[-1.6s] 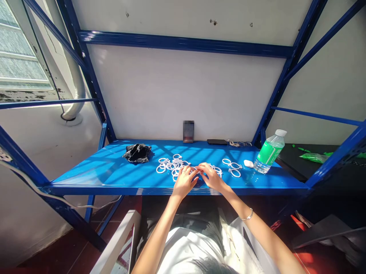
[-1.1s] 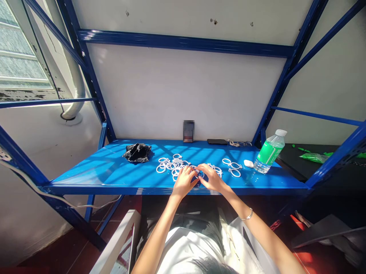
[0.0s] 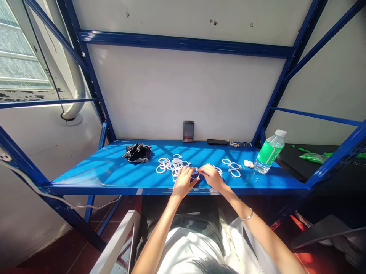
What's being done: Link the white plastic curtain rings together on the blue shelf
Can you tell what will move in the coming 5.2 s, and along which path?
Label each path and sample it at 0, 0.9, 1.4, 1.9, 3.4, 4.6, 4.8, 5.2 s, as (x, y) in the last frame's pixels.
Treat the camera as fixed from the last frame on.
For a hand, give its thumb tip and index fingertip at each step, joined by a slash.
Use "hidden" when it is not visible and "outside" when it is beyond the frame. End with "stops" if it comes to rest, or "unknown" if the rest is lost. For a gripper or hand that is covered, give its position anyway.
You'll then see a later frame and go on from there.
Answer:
white plastic curtain ring: hidden hidden (210, 166) (207, 169) (197, 172) (195, 174) stops
left hand: (198, 177)/(197, 169) (197, 178)/(196, 171) (194, 174)/(194, 164) (193, 173)/(192, 163) (195, 175)/(196, 175) (190, 174)/(195, 175) stops
right hand: (201, 171)/(196, 172) (200, 172)/(198, 175) (208, 167)/(207, 160) (206, 169)/(203, 162) (200, 172)/(196, 166) (199, 177)/(197, 177) (200, 174)/(195, 172) (198, 174)/(195, 172)

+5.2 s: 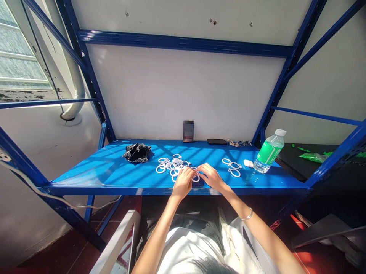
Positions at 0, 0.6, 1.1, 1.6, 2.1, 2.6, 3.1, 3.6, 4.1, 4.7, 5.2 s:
white plastic curtain ring: hidden hidden hidden hidden (205, 169) (198, 166) (197, 169) (197, 171) (197, 172) stops
left hand: (191, 176)/(196, 176) (197, 176)/(194, 166) (198, 177)/(195, 169) (195, 174)/(192, 165) (192, 170)/(187, 162) (194, 172)/(193, 167) (194, 173)/(194, 170) (192, 173)/(194, 173) (189, 174)/(193, 175) (192, 173)/(193, 171) (193, 181)/(194, 179)
right hand: (198, 173)/(194, 172) (199, 172)/(197, 172) (199, 173)/(197, 174) (201, 169)/(198, 167) (206, 169)/(201, 166) (200, 171)/(194, 168) (200, 173)/(194, 172) (197, 175)/(193, 166) (196, 177)/(193, 169) (197, 173)/(195, 166) (208, 170)/(204, 165)

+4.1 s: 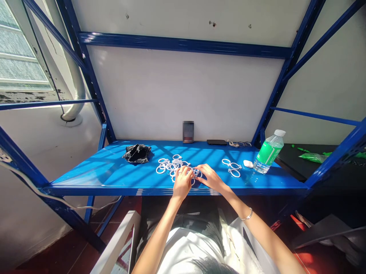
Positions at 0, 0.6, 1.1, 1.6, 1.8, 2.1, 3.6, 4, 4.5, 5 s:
white plastic curtain ring: hidden hidden hidden (199, 167) (198, 167) (196, 167) (195, 172) (193, 172) stops
left hand: (189, 175)/(193, 175) (192, 174)/(193, 172) (193, 182)/(194, 179) (193, 177)/(195, 175) (194, 176)/(196, 169) (195, 176)/(197, 169) (195, 175)/(194, 178) (191, 172)/(192, 178) (198, 177)/(194, 167) (198, 178)/(194, 173)
right hand: (196, 178)/(193, 169) (197, 174)/(195, 166) (208, 170)/(204, 166) (206, 168)/(202, 166) (203, 168)/(198, 166) (200, 172)/(195, 169) (199, 173)/(195, 171) (198, 174)/(195, 171) (199, 172)/(198, 173) (200, 173)/(199, 176)

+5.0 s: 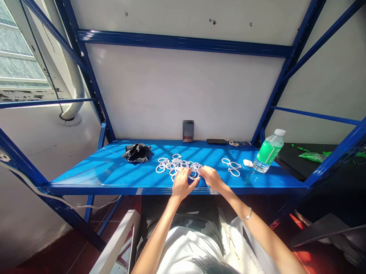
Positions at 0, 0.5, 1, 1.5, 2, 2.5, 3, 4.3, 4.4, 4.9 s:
white plastic curtain ring: (226, 161) (226, 161) (226, 161) (212, 163) (196, 167) (196, 168) (195, 170) (194, 174) stops
left hand: (198, 177)/(193, 172) (197, 177)/(194, 173) (191, 173)/(190, 166) (191, 172)/(190, 164) (194, 174)/(195, 170) (194, 174)/(194, 174) (192, 173)/(193, 173) (198, 177)/(194, 169) stops
right hand: (200, 172)/(199, 176) (199, 172)/(199, 176) (214, 163)/(217, 157) (213, 164)/(207, 161) (199, 172)/(194, 171) (201, 169)/(197, 162) (201, 170)/(195, 166) (201, 172)/(197, 172) stops

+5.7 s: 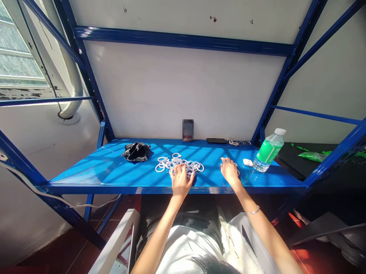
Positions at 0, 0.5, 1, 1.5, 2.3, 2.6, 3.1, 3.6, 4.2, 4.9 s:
white plastic curtain ring: (233, 164) (208, 164) (195, 168) (197, 169) (196, 174) (195, 174) (194, 175) hidden hidden hidden
white plastic curtain ring: (235, 172) (235, 172) (235, 172) (235, 172) (235, 172) (235, 172) (235, 172) hidden hidden (196, 175)
left hand: (192, 171)/(188, 165) (193, 172)/(189, 163) (194, 174)/(195, 170) (196, 176)/(195, 175) (198, 177)/(195, 173) (198, 177)/(195, 170) (197, 177)/(195, 171) (191, 173)/(189, 164) (192, 172)/(189, 164) (198, 178)/(195, 171)
right hand: (223, 164)/(220, 160) (209, 166)/(202, 159) (197, 173)/(192, 166) (203, 166)/(197, 162) (200, 169)/(196, 170) (200, 169)/(197, 172) (199, 170)/(196, 173) (219, 163)/(218, 159) (218, 170)/(210, 166) (196, 173)/(194, 170)

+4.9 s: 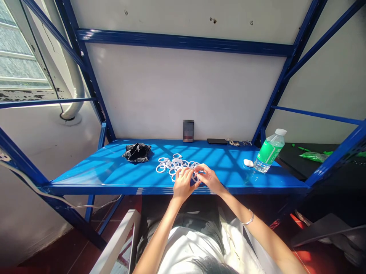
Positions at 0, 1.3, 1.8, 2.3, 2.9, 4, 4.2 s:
pile of white plastic rings: (178, 165) (178, 165) (179, 166) (194, 161) (208, 159) (215, 161) (215, 161)
white plastic curtain ring: hidden hidden hidden (172, 152) (172, 152) (189, 173) (189, 173)
left hand: (199, 178)/(196, 171) (197, 177)/(194, 166) (177, 164)/(172, 154) (192, 158)/(191, 153) (193, 155)/(192, 147) (192, 175)/(191, 169) (191, 175)/(190, 176)
right hand: (197, 174)/(195, 171) (201, 167)/(199, 169) (181, 176)/(180, 163) (193, 169)/(193, 159) (214, 162)/(215, 154) (191, 170)/(191, 173) (190, 172)/(191, 174)

